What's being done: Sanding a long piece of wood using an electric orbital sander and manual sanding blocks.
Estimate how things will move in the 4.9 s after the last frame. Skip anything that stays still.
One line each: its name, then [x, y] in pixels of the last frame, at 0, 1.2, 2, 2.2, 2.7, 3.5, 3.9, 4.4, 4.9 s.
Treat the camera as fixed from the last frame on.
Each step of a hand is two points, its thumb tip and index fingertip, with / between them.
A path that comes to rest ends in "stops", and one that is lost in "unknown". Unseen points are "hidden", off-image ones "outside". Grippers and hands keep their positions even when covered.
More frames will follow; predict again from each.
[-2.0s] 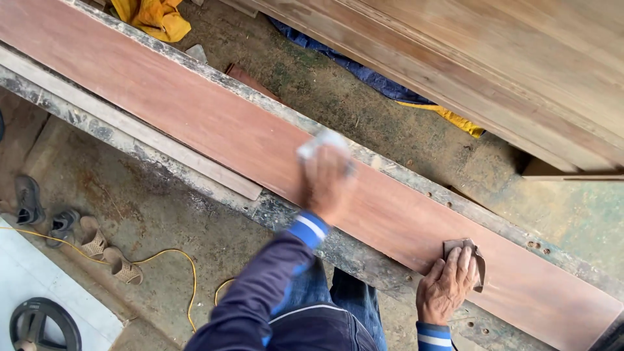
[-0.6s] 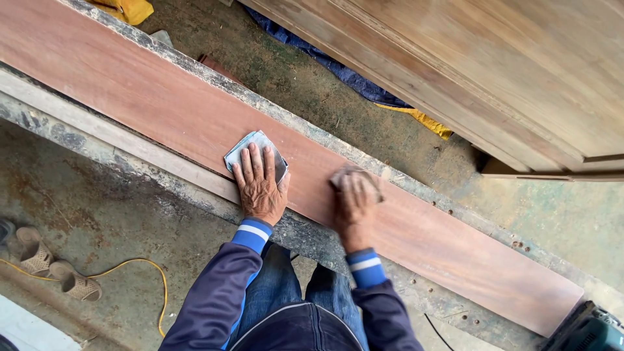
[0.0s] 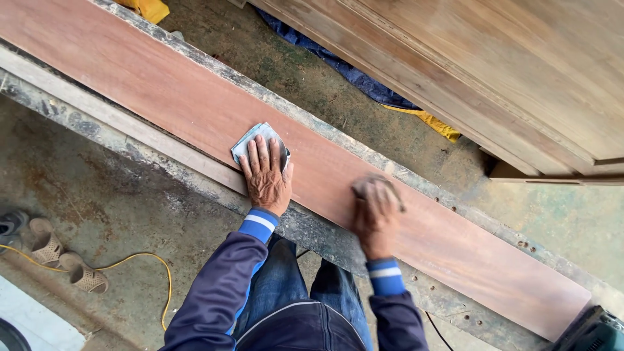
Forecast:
folded light blue sandpaper: [260, 148] [340, 186] [190, 123] [189, 125] [185, 127] [232, 144] [316, 177] [412, 221] [342, 191]
brown sanding block: [378, 194] [462, 287] [289, 203] [270, 189] [248, 141] [322, 180] [452, 251] [453, 250] [458, 245]
left hand: [295, 166]/[277, 139] [361, 208]/[362, 189] [227, 134]/[203, 108] [225, 139]/[201, 112] [220, 140]/[195, 113] [265, 161]/[257, 141] [340, 202]/[333, 176] [420, 246]/[426, 218] [364, 214]/[360, 190]
right hand: [364, 204]/[372, 186] [446, 287]/[456, 276] [276, 227]/[274, 201] [260, 214]/[258, 189] [242, 165]/[239, 142] [309, 199]/[309, 176] [437, 261]/[445, 246] [432, 259]/[441, 240] [437, 253]/[450, 238]

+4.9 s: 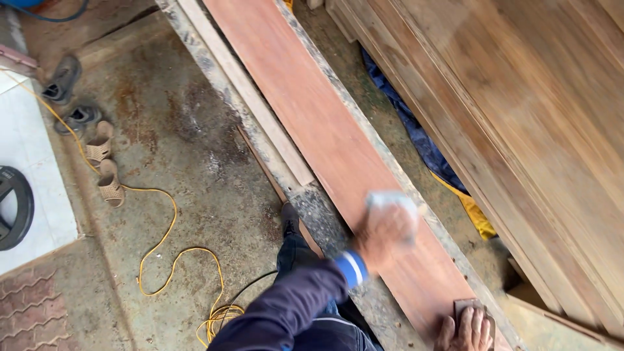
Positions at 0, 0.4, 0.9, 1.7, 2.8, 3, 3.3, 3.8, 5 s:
folded light blue sandpaper: [392, 214] [309, 128] [235, 28] [248, 26] [267, 64] [264, 66] [266, 63] [264, 61] [264, 59]
brown sanding block: [472, 317] [427, 289] [289, 143] [323, 163] [367, 239] [315, 134] [399, 219] [321, 129] [309, 166]
left hand: [402, 242]/[408, 219] [327, 151]/[327, 129] [255, 54]/[253, 27] [264, 55]/[262, 26] [258, 96]/[278, 77] [257, 96]/[277, 78] [257, 94]/[277, 74] stops
right hand: [448, 315]/[467, 306] [396, 293]/[411, 281] [257, 145]/[274, 125] [290, 149]/[317, 140] [350, 202]/[374, 213] [294, 127]/[323, 128] [377, 194]/[395, 193] [305, 122]/[326, 115] [293, 158]/[316, 153]

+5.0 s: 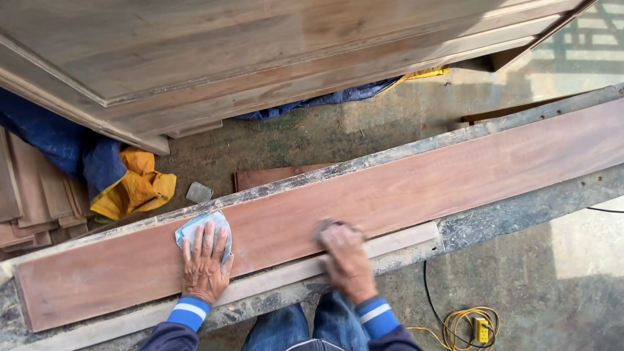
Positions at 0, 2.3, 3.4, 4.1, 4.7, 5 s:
folded light blue sandpaper: [204, 236] [431, 174] [311, 204] [44, 279] [24, 279] [11, 287]
brown sanding block: [337, 234] [492, 190] [495, 169] [198, 219] [226, 203] [128, 231]
left hand: [233, 257]/[224, 228] [443, 204]/[450, 173] [337, 222]/[322, 194] [89, 275]/[57, 260] [71, 276]/[35, 260] [61, 277]/[22, 267]

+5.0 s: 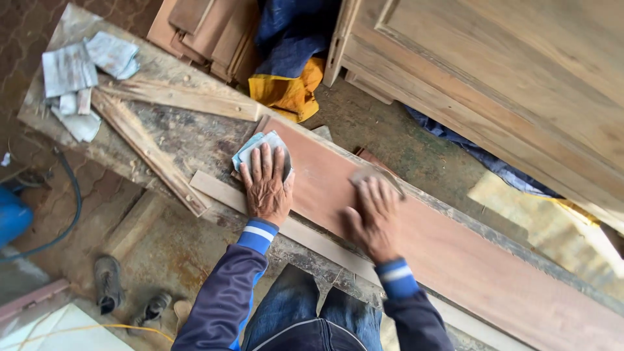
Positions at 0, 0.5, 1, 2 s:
folded light blue sandpaper: [262, 157] [258, 159] [256, 159] [260, 173]
brown sanding block: [377, 186] [368, 190] [458, 232] [404, 208]
left hand: [294, 176]/[282, 149] [288, 178]/[274, 149] [288, 178]/[273, 149] [287, 184]/[270, 160]
right hand: [352, 209]/[368, 182] [341, 212]/[351, 182] [422, 241]/[439, 220] [390, 231]/[405, 208]

